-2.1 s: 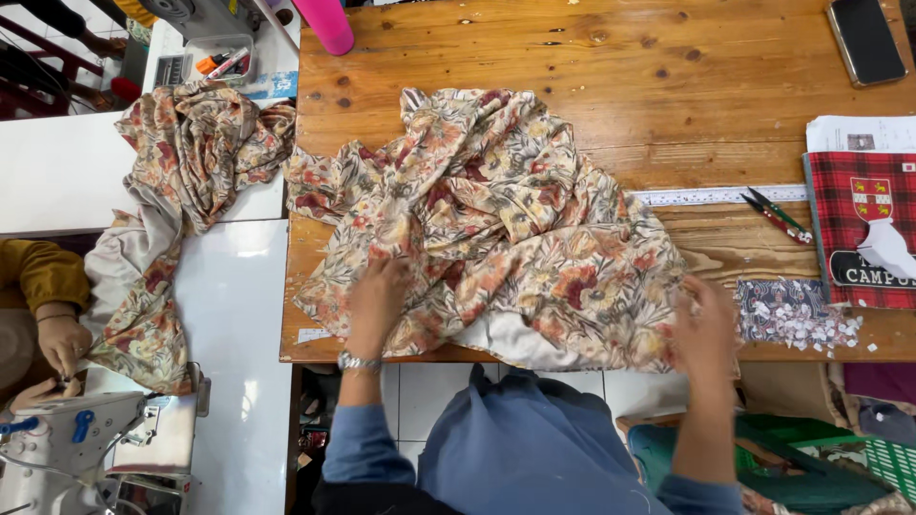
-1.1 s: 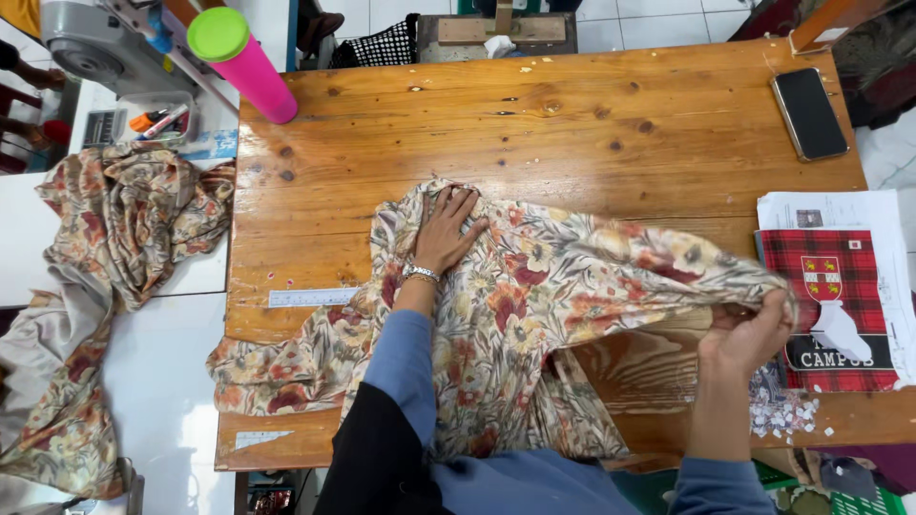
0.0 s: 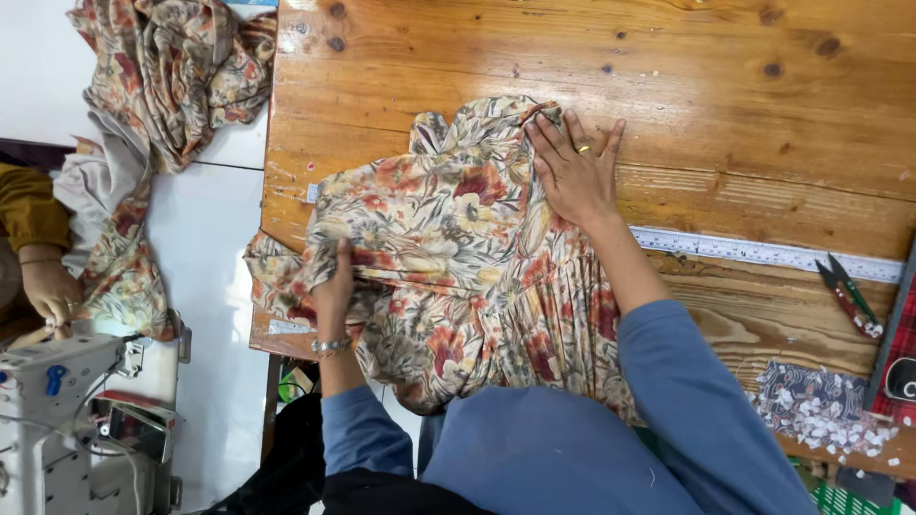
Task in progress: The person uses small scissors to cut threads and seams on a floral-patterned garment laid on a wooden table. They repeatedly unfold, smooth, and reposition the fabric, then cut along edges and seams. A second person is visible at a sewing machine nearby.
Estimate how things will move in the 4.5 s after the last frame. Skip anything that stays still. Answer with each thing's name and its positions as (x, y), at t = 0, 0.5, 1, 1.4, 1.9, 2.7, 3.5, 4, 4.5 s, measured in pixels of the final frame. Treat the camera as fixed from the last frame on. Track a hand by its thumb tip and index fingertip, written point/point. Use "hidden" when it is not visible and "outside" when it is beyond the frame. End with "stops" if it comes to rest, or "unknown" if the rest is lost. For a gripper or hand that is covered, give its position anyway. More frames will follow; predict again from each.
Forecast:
left hand: (343, 242)/(353, 266) (363, 238)/(358, 241) (512, 279)/(506, 235) (493, 250)/(479, 209) (493, 247)/(479, 208) (480, 255)/(473, 227) (596, 291)/(596, 215) (593, 295)/(594, 216) (513, 218)/(484, 172)
right hand: (540, 157)/(534, 121) (609, 253)/(611, 260) (526, 307)/(525, 303) (533, 267)/(540, 273) (516, 318)/(524, 302) (801, 304)/(765, 336) (605, 268)/(604, 256) (609, 255)/(616, 252) (722, 250)/(767, 226)

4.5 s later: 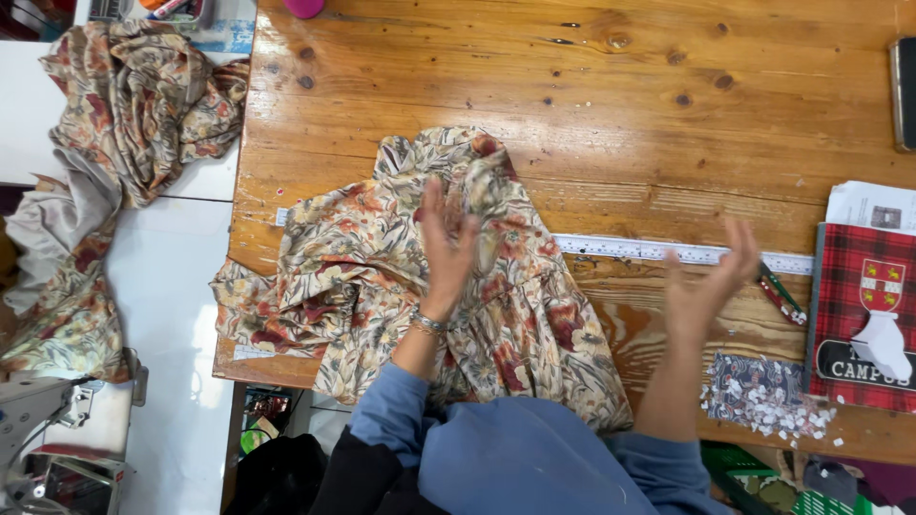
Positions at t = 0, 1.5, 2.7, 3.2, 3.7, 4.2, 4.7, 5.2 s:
floral-patterned garment: (437, 279) (468, 320) (510, 432) outside outside outside outside outside
left hand: (479, 227)/(451, 187) (473, 295)/(481, 281) outside outside outside outside (587, 513)/(597, 475) (513, 451)/(523, 436)
right hand: (659, 245)/(692, 221) (626, 300)/(626, 276) outside outside outside unknown

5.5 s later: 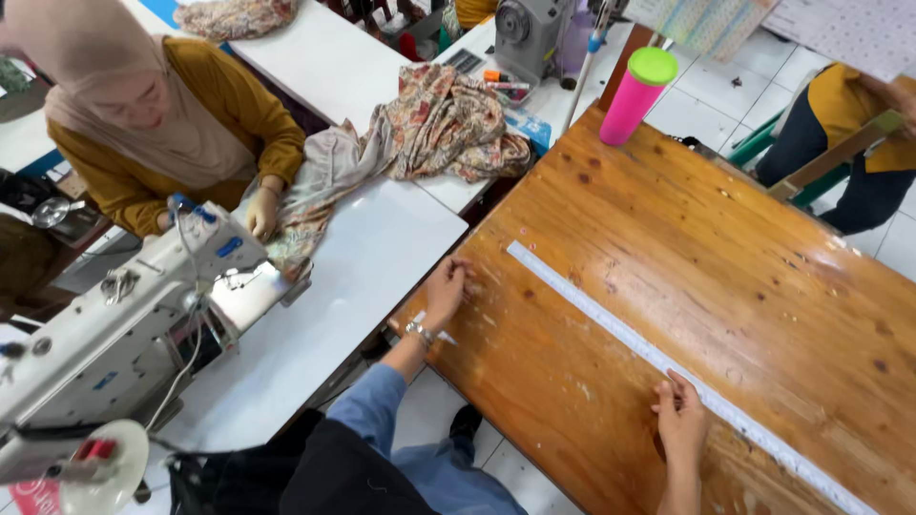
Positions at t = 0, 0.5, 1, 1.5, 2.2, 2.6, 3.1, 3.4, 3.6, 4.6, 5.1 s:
floral-patterned garment: (451, 126) (431, 109) (461, 24) (531, 342) outside outside outside outside outside outside outside
left hand: (466, 265)/(474, 262) (461, 173)/(461, 141) (434, 37)/(462, 47) (572, 339)/(580, 348) outside outside outside outside outside outside outside
right hand: (663, 370)/(668, 359) (618, 272)/(641, 274) (628, 281)/(664, 274) (654, 410)/(631, 382) outside outside outside/(608, 511) outside outside outside outside

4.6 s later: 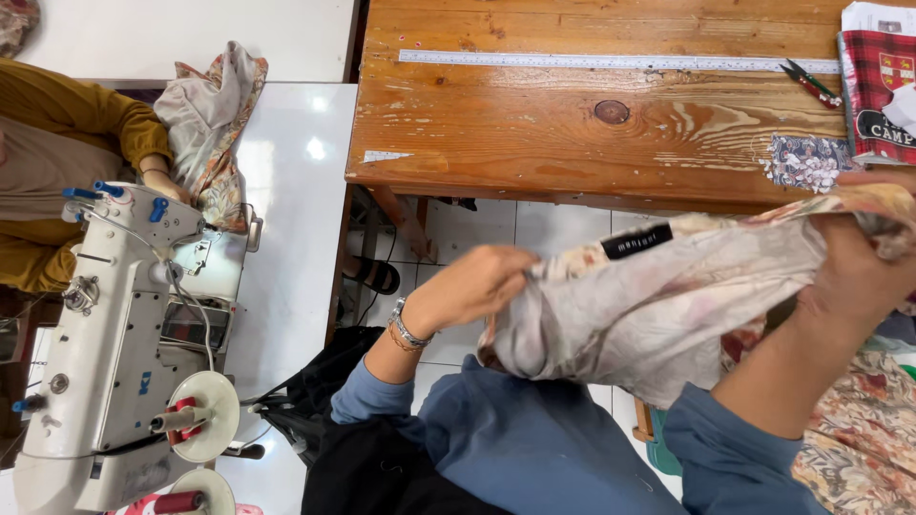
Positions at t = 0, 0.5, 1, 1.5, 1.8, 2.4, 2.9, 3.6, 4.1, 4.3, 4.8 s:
floral-patterned garment: (666, 300) (545, 264) (583, 332) (527, 296) (512, 293) (555, 241) (567, 140) (585, 151) (586, 155) (635, 64) (585, 58)
left hand: (511, 279)/(523, 270) (624, 252)/(627, 249) (687, 459)/(727, 460) (512, 265)/(518, 260) (432, 254)/(449, 246) (345, 171)/(377, 196) (506, 93)/(494, 64) (564, 113)/(556, 78) (487, 116)/(479, 115) outside (470, 73)/(463, 54)
right hand: (809, 226)/(849, 206) (628, 257)/(621, 237) (624, 238)/(629, 211) (691, 307)/(746, 255) (644, 293)/(639, 274) (858, 114)/(878, 92) (635, 155)/(655, 106) (620, 106)/(632, 87) (678, 116)/(697, 118) (820, 46)/(831, 52) (678, 128)/(681, 123)

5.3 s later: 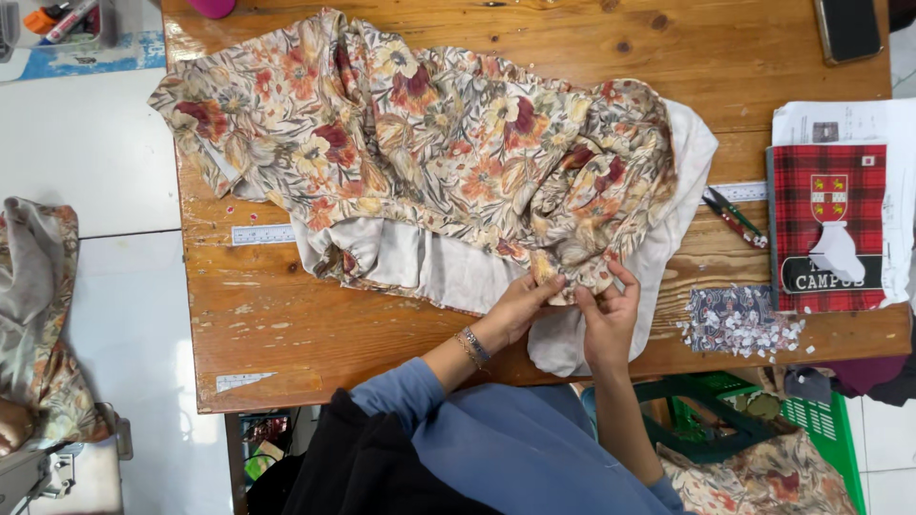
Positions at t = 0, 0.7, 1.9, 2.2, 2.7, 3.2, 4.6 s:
floral-patterned garment: (458, 172) (479, 195) (481, 212) (494, 212) (479, 219) (472, 236) outside
left hand: (554, 275)/(563, 279) (460, 243)/(477, 254) (411, 303)/(403, 276) (369, 300)/(325, 264) (288, 308)/(252, 310) (259, 269)/(250, 264) outside
right hand: (582, 289)/(614, 265) (670, 305)/(699, 294) (581, 254)/(581, 251) (602, 249)/(593, 238) (571, 319)/(558, 300) (551, 375)/(546, 372) outside

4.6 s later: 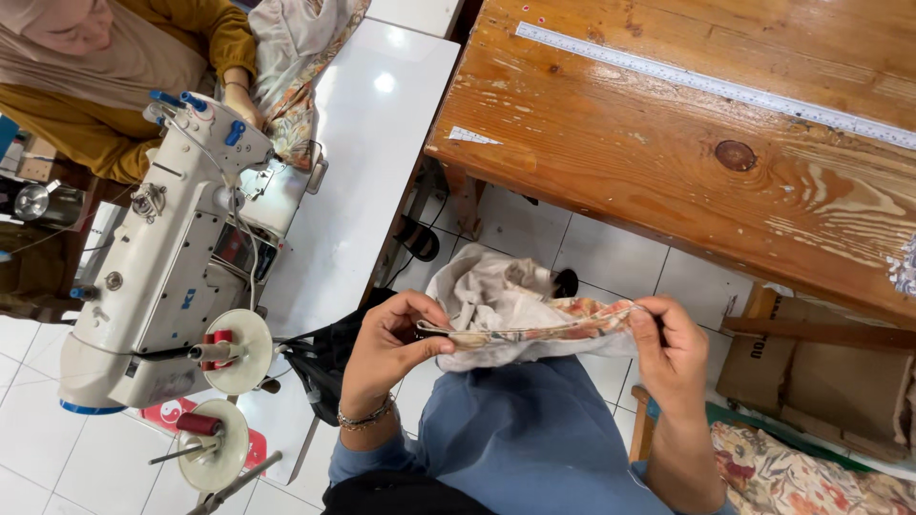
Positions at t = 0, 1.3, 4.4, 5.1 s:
floral-patterned garment: (515, 315) (742, 189) (682, 103) (684, 116)
left hand: (455, 345)/(448, 316) (622, 35)/(614, 37) outside (616, 128)/(599, 98)
right hand: (632, 309)/(629, 307) outside outside (791, 129)/(812, 106)

